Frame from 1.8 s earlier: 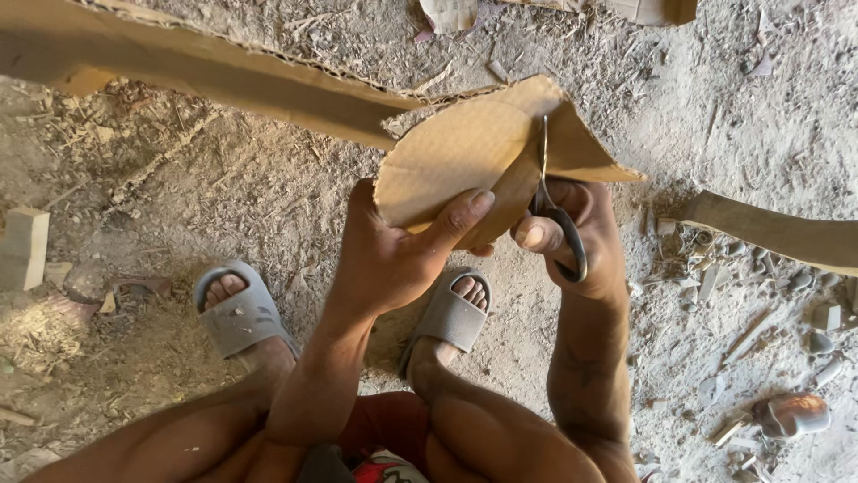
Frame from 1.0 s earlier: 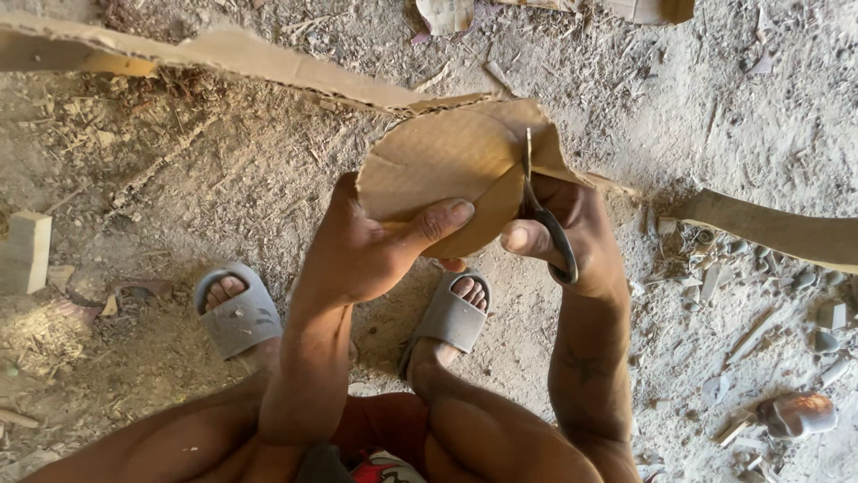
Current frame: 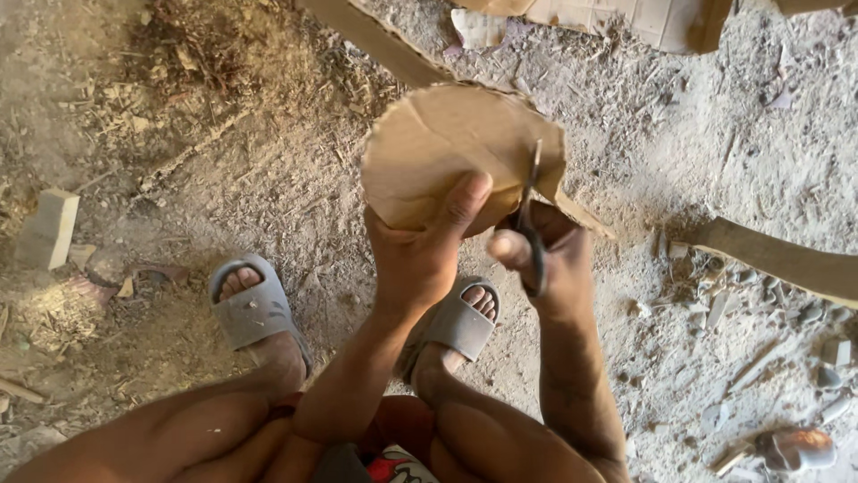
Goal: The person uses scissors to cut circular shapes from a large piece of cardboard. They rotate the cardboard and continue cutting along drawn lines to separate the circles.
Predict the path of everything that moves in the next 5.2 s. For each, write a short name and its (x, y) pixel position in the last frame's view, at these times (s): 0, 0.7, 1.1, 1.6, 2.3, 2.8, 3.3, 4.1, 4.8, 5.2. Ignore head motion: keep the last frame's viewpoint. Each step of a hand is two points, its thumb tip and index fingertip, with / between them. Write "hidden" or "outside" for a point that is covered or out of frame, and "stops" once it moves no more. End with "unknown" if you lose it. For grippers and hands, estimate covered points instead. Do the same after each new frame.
black-handled scissors: (527, 221) (537, 223) (547, 227) (543, 225) (539, 229) (533, 234) (526, 230) (608, 137) (719, 271) (672, 240)
round cardboard disc: (449, 158) (456, 161) (459, 168) (448, 168) (449, 188) (442, 192) (433, 198) (392, 111) hidden hidden
large cardboard sheet with traced circles: (382, 47) (336, 99) (355, 120) (357, 118) (404, 112) (418, 111) (429, 112) (512, 135) (469, 201) (495, 203)
left hand: (471, 188)/(456, 152) (482, 193)/(465, 147) (483, 209)/(477, 186) (474, 212)/(470, 185) (473, 228)/(467, 186) (465, 235)/(460, 198) (454, 245)/(453, 209) (366, 168)/(382, 165) (464, 240)/(453, 187) (476, 192)/(440, 184)
right hand: (492, 240)/(495, 226) (505, 247)/(508, 189) (533, 255)/(523, 202) (521, 258)/(522, 217) (515, 259)/(513, 205) (514, 269)/(517, 261) (509, 269)/(517, 266) (589, 148)/(561, 155) (625, 206)/(651, 197) (603, 276)/(631, 269)

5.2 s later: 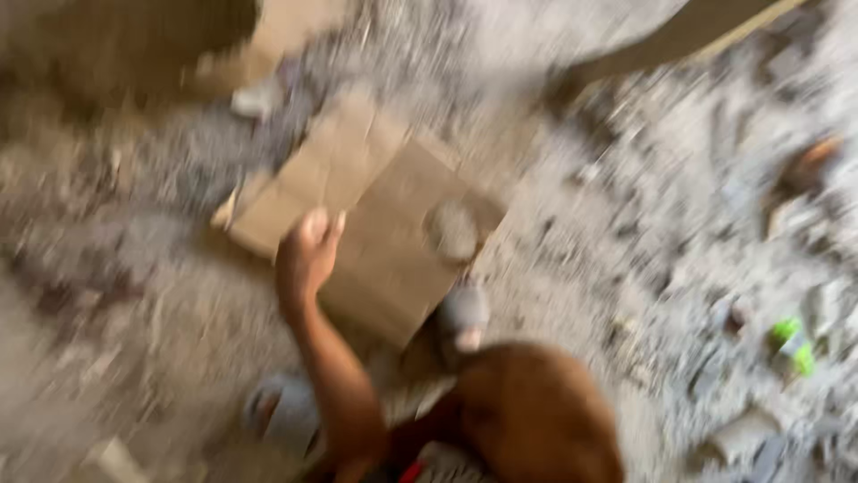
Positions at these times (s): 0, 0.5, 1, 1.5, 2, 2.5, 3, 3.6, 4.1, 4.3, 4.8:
black-handled scissors: (478, 128) (465, 116) (460, 98) (350, 324) (372, 213) (240, 63) (337, 51) (325, 148) (362, 274) (371, 268) (345, 285)
large cardboard sheet with traced circles: (365, 215) (333, 206) (327, 170) (223, 171) (157, 217) (61, 171) (102, 292) (50, 275) (9, 378) (40, 372) (29, 387)
left hand: (341, 224)/(318, 242) (329, 233)/(308, 230) (299, 221)/(321, 223) (245, 279)/(214, 243) (119, 439)/(77, 403) (257, 338)/(300, 332) (21, 397)/(41, 398) (136, 291)/(142, 209) (192, 322)/(189, 316) (203, 327)/(246, 342) (195, 341)/(208, 332)
right hand: (449, 213)/(465, 185) (446, 139)/(468, 115) (430, 104)/(446, 96) (329, 300)/(340, 299) (320, 238)/(333, 191) (204, 148)/(226, 118) (280, 128)/(289, 108) (269, 220)/(304, 192) (366, 327)/(340, 273) (367, 324)/(349, 273) (341, 341)/(356, 294)

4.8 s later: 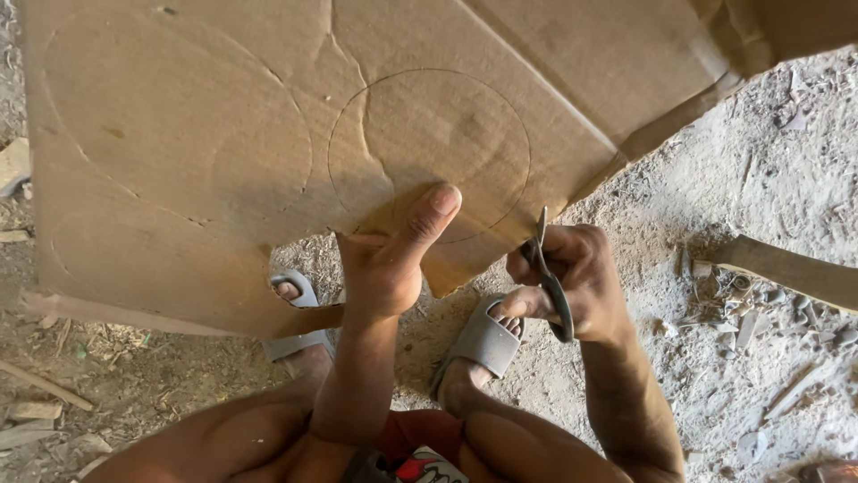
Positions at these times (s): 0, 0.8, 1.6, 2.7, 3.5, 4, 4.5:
black-handled scissors: (546, 271) (540, 257) (544, 262) (562, 260) (566, 250) (559, 253) (549, 251)
large cardboard sheet with traced circles: (335, 114) (346, 126) (367, 126) (380, 130) (384, 132) (375, 132) (373, 131)
left hand: (439, 200)/(446, 202) (448, 219)/(446, 203) (456, 232)/(461, 219) (469, 245)/(468, 235) (462, 258)/(464, 238) (450, 273)/(456, 251) (445, 258)/(449, 237)
right hand: (512, 306)/(528, 283) (505, 287)/(513, 285) (513, 299)/(517, 291) (527, 295)/(546, 178) (542, 286)/(524, 193) (533, 291)/(528, 203) (525, 295)/(524, 195)

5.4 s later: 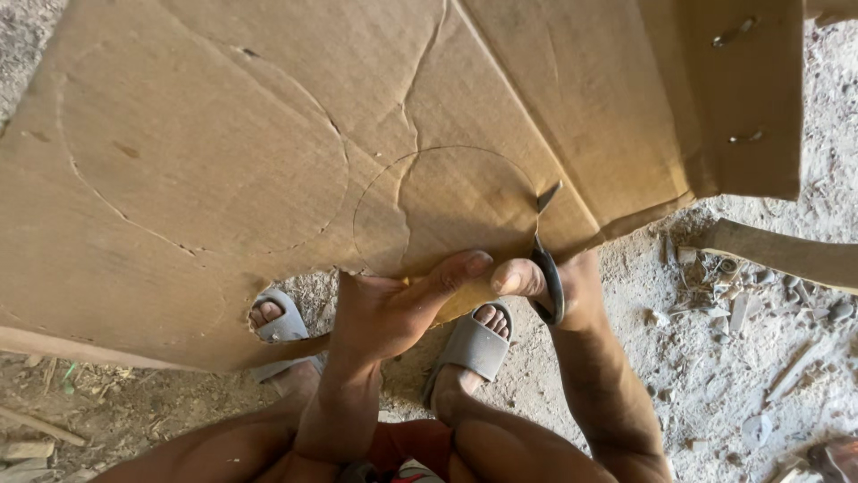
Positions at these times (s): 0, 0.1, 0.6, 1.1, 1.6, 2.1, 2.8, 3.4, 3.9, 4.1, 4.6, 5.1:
black-handled scissors: (542, 255) (541, 253) (521, 255) (521, 299) (536, 271) (532, 246) (543, 226) (546, 216) (534, 243) (527, 248) stops
large cardboard sheet with traced circles: (369, 141) (369, 142) (359, 125) (372, 99) (319, 102) (359, 107) (352, 116) (366, 108) (350, 120) (343, 120) (346, 124) (352, 124)
left hand: (474, 269)/(476, 252) (470, 267)/(472, 254) (444, 251)/(435, 217) (428, 207)/(402, 154) (421, 210)/(422, 207) (452, 240)/(453, 234) (457, 231)/(444, 257) (464, 241)/(462, 218) (443, 249)/(444, 238) (436, 254)/(440, 234) (444, 262)/(448, 241) (439, 266)/(446, 258)
right hand: (509, 289)/(507, 191) (504, 285)/(508, 188) (499, 288)/(498, 241) (503, 338)/(470, 279) (588, 322)/(508, 291) (551, 299)/(494, 253) (555, 246)/(493, 231) (556, 266)/(510, 233) (525, 295)/(499, 255) (524, 303)/(495, 249) (517, 310)/(507, 271) (511, 307)/(512, 285)

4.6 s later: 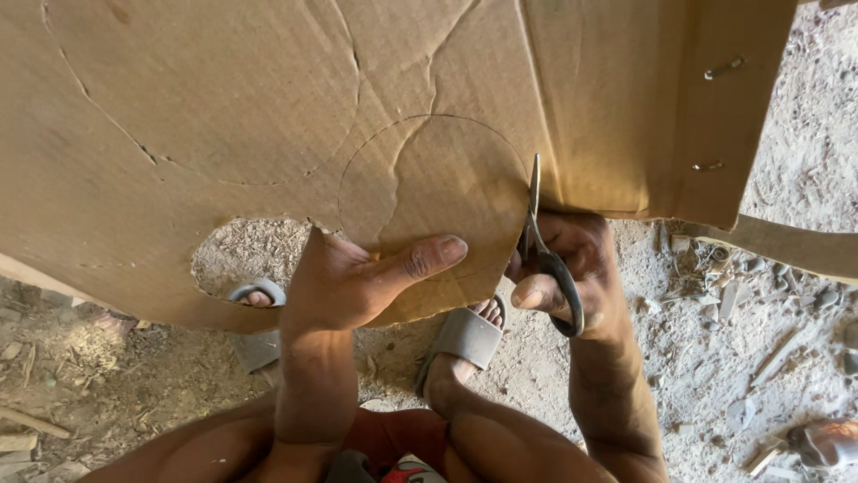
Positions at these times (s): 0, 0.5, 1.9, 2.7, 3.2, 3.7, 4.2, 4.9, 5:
black-handled scissors: (538, 241) (539, 242) (543, 225) (526, 231) (519, 230) (522, 242) (525, 256) (516, 252) (516, 252)
large cardboard sheet with traced circles: (349, 107) (354, 108) (371, 103) (382, 70) (392, 74) (405, 76) (398, 90) (391, 85) (391, 82)
left hand: (450, 253)/(452, 232) (444, 258)/(450, 249) (447, 244)/(447, 245) (485, 228)/(489, 225) (422, 232)/(442, 235) (421, 238)/(406, 202) (415, 254)/(385, 196) (409, 247)/(423, 240) (408, 247)/(413, 229)
right hand: (523, 302)/(511, 263) (517, 299)/(516, 277) (532, 274)/(527, 258) (500, 276)/(500, 244) (512, 266)/(473, 257) (538, 270)/(471, 273) (516, 311)/(468, 250) (488, 300)/(482, 289) (489, 299)/(481, 285)

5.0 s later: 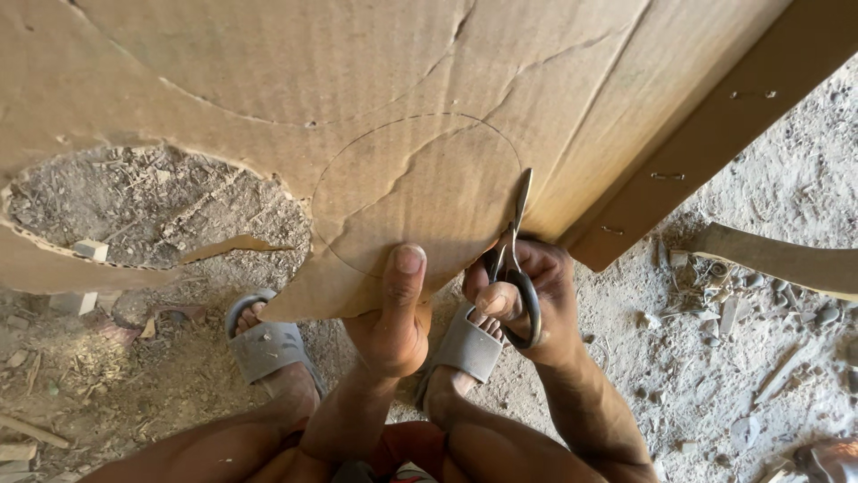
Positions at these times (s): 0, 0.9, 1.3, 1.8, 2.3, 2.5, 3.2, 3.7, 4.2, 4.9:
black-handled scissors: (512, 255) (526, 243) (522, 242) (525, 237) (526, 238) (522, 231) (525, 226) (521, 226) (512, 236) (505, 245)
large cardboard sheet with traced circles: (389, 94) (405, 82) (414, 80) (417, 81) (424, 81) (412, 82) (431, 77) (433, 74) (475, 68) (528, 81)
left hand: (407, 252)/(412, 234) (413, 249)/(400, 202) (417, 249)/(428, 236) (417, 251)/(423, 237) (418, 252)/(431, 244) (410, 257)/(405, 220) (412, 243)/(419, 245) (400, 254)/(412, 244) (375, 249)/(385, 265) (387, 239)/(394, 234)
right hand: (487, 301)/(479, 288) (505, 288)/(495, 284) (506, 290)/(489, 280) (508, 284)/(499, 282) (512, 286)/(500, 276) (508, 277)/(498, 264) (516, 270)/(501, 263) (506, 279)/(515, 272) (475, 279)/(493, 280) (504, 286)/(475, 278)

